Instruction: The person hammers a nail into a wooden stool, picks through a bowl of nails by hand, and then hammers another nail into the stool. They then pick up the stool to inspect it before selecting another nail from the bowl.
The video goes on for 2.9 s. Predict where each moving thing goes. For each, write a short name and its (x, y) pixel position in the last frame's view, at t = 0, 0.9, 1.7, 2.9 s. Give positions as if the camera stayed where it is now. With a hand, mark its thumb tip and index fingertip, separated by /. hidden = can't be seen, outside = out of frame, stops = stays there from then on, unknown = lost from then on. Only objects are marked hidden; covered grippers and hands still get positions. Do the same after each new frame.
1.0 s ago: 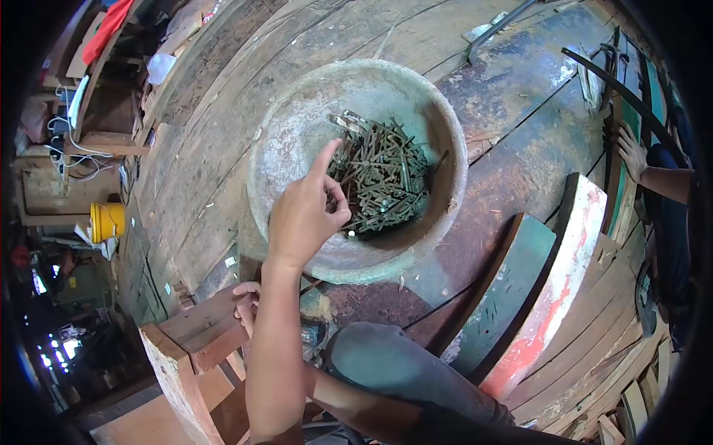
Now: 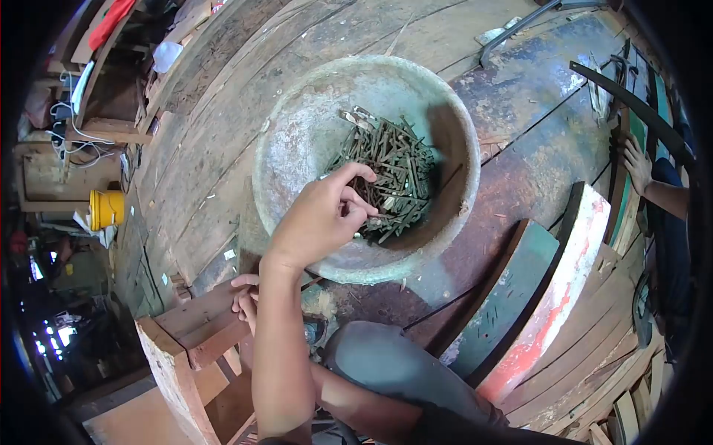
small wooden stool: (197, 369) (198, 367) (209, 366) outside
left hand: (354, 213)/(371, 180) (369, 184)/(384, 132) (382, 162)/(408, 145) outside/(144, 439)
right hand: (637, 153)/(623, 130) (263, 251)/(259, 231) (251, 283)/(248, 268) outside/(185, 444)

